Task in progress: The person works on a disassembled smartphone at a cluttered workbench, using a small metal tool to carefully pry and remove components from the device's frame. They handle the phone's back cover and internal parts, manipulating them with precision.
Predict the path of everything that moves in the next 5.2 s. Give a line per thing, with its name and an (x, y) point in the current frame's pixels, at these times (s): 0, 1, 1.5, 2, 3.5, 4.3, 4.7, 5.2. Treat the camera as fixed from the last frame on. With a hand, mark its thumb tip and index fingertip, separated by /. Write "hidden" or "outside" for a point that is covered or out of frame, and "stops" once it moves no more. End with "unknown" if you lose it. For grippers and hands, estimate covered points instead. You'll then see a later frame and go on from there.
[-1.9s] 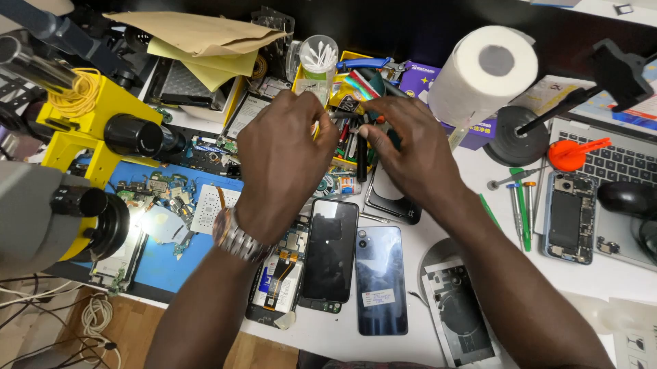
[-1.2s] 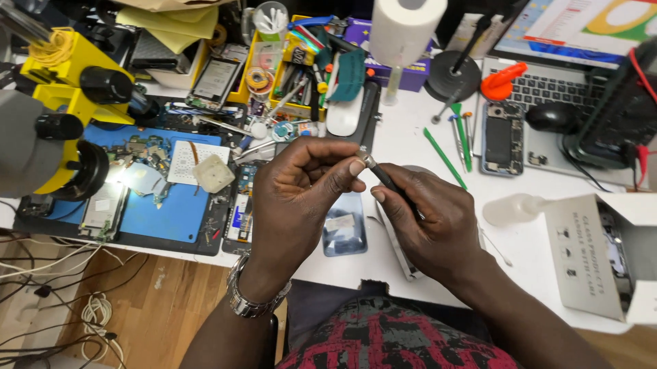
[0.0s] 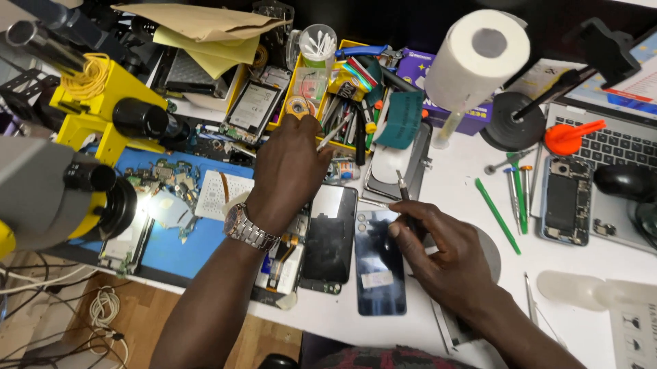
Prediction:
phone back cover with white adhesive strips: (452, 326) (452, 326) (452, 326) (452, 326) (452, 326) (476, 303) (471, 301) (471, 305)
silver craft knife: (335, 131) (332, 108) hidden hidden (512, 312) (501, 323) (503, 315) (508, 330)
black-handled craft knife: (407, 202) (367, 135) hidden hidden hidden hidden hidden hidden
left hand: (332, 152)/(315, 136) (316, 120)/(324, 110) (338, 119)/(330, 107) (335, 113)/(329, 109) outside/(509, 352) (471, 297)/(453, 266) (480, 307)/(450, 257) (495, 307)/(453, 252)
right hand: (394, 231)/(394, 210) (354, 127)/(350, 121) (354, 136)/(356, 131) (345, 149)/(349, 141) (549, 352)/(540, 332) (524, 344)/(514, 330) (502, 324)/(508, 308) (495, 327)/(485, 313)

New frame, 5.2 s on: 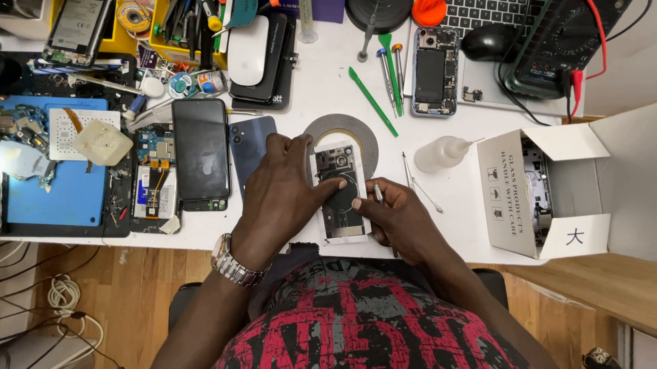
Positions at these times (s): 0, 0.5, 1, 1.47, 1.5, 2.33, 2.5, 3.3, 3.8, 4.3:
phone back cover with white adhesive strips: (340, 192) (344, 157) (331, 123) (331, 125) (332, 125) (338, 125) (336, 126) (319, 124) (347, 132) (366, 180)
silver craft knife: (384, 210) (398, 203) hidden hidden hidden hidden hidden hidden (426, 211) (430, 209)
left hand: (343, 182)/(306, 140) (355, 186)/(352, 158) (346, 175)/(285, 132) (349, 180)/(301, 122) (350, 180)/(302, 122) (353, 183)/(291, 134) (352, 179)/(305, 128) (351, 190)/(295, 125) (368, 193)/(345, 142) (359, 207)/(372, 163)
right hand: (357, 205)/(354, 197) (389, 171)/(374, 158) (389, 203)/(390, 197) (386, 205)/(390, 203) (386, 205)/(389, 203) (387, 202)/(391, 203) (396, 205)/(395, 197) (404, 209)/(400, 209) (400, 199)/(405, 188) (395, 197)/(422, 151)

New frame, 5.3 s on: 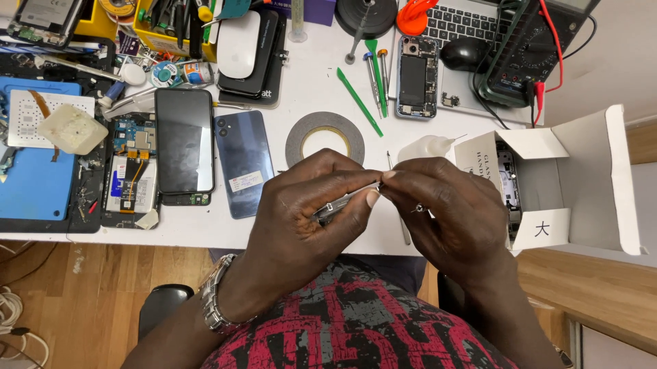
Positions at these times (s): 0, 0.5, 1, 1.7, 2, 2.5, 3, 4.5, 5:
phone back cover with white adhesive strips: (345, 203) (347, 228) (344, 246) (350, 193) (360, 189) (363, 187) (355, 173) (340, 246) (338, 249)
silver craft knife: (419, 209) (411, 201) (396, 199) (417, 199) (422, 197) (423, 192) (393, 237) (402, 209) (401, 211)
left hand: (373, 195)/(388, 171) (369, 196)/(388, 184) (357, 216)/(363, 186) (361, 202)/(372, 168) (362, 200)/(378, 167) (362, 196)/(382, 163) (329, 188)/(361, 145) (320, 185)/(332, 183) (318, 193)/(328, 185)
right hand: (388, 191)/(391, 177) (381, 188)/(375, 179) (372, 197)/(377, 199) (387, 173)/(394, 178) (392, 174)/(397, 180) (401, 170)/(400, 178) (350, 237)/(354, 245) (367, 180)/(363, 189) (366, 184)/(362, 192)

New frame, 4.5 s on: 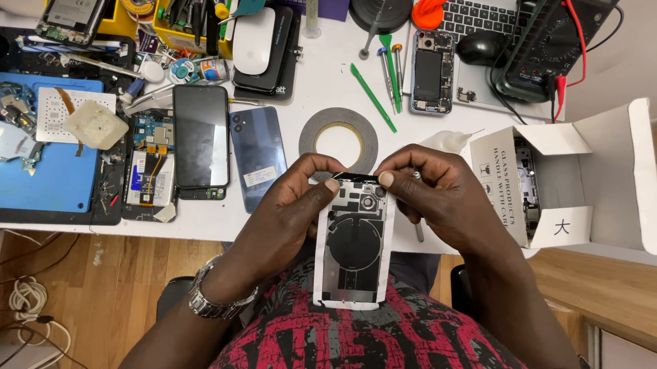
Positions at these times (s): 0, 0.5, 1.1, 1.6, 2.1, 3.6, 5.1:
phone back cover with white adhesive strips: (354, 241) (352, 244) (352, 246) (353, 246) (351, 248) (348, 250) (344, 259)
silver craft knife: (418, 205) (417, 207) (417, 208) (422, 201) (422, 202) (422, 201) (387, 188)
left hand: (335, 179)/(346, 179) (334, 187)/(343, 181) (335, 186)/(339, 186) (327, 188)/(333, 187) (343, 170)/(316, 211) (339, 184)/(309, 220) (339, 204)/(298, 225)
right hand: (383, 175)/(378, 184) (382, 180)/(377, 187) (383, 184)/(376, 186) (389, 189)/(381, 186) (386, 192)/(379, 189) (383, 194)/(376, 189) (349, 193)/(350, 203)

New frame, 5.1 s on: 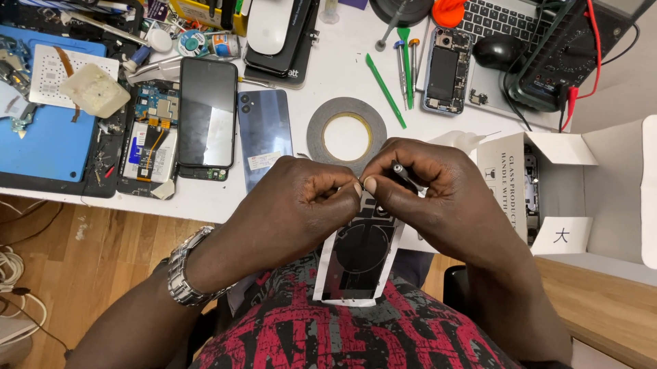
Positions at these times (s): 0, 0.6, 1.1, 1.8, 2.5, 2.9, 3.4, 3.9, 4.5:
silver craft knife: (408, 178) (399, 180) (397, 180) (423, 180) (426, 191) (428, 196) (425, 199) (431, 186) (439, 201)
left hand: (356, 192)/(314, 210) (347, 195)/(318, 214) (352, 190)/(335, 213) (342, 191)/(332, 207) (369, 165)/(359, 192) (372, 168)/(363, 194) (376, 179)/(366, 197) (371, 175)/(373, 193) (379, 183)/(379, 196)
right hand: (368, 181)/(367, 192) (365, 182)/(362, 190) (363, 182)/(361, 183) (391, 163)/(375, 165) (398, 173)/(380, 171) (398, 184)/(386, 186) (394, 177)/(385, 186) (403, 177)/(382, 182) (405, 198)/(395, 187)

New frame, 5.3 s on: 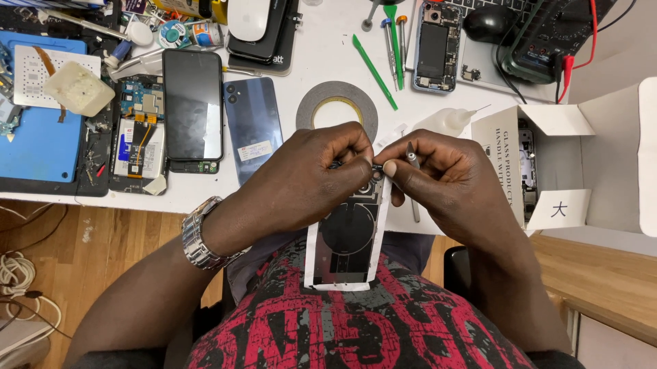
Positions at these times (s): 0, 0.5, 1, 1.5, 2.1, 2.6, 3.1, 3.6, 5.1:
phone back cover with white adhesive strips: (346, 229) (345, 232) (348, 233) (349, 227) (359, 224) (363, 180) (358, 155) (381, 163) (384, 174)
silver craft knife: (413, 164) (412, 166) (414, 168) (462, 165) (464, 172) (463, 165) (491, 166) (452, 173) (493, 107)
left hand: (367, 164)/(360, 178) (375, 178)/(358, 178) (377, 175)/(361, 182) (370, 171)/(381, 170) (363, 166)/(368, 190) (404, 190)/(360, 95) (369, 149)/(401, 89) (395, 156)/(386, 173) (392, 157)/(415, 167)
right hand: (385, 163)/(376, 167) (383, 166)/(372, 169) (389, 170)/(390, 159) (467, 153)/(451, 139) (412, 161)/(404, 147) (411, 136)/(420, 109) (467, 137)/(456, 94) (434, 161)/(425, 140) (448, 97)/(435, 68)

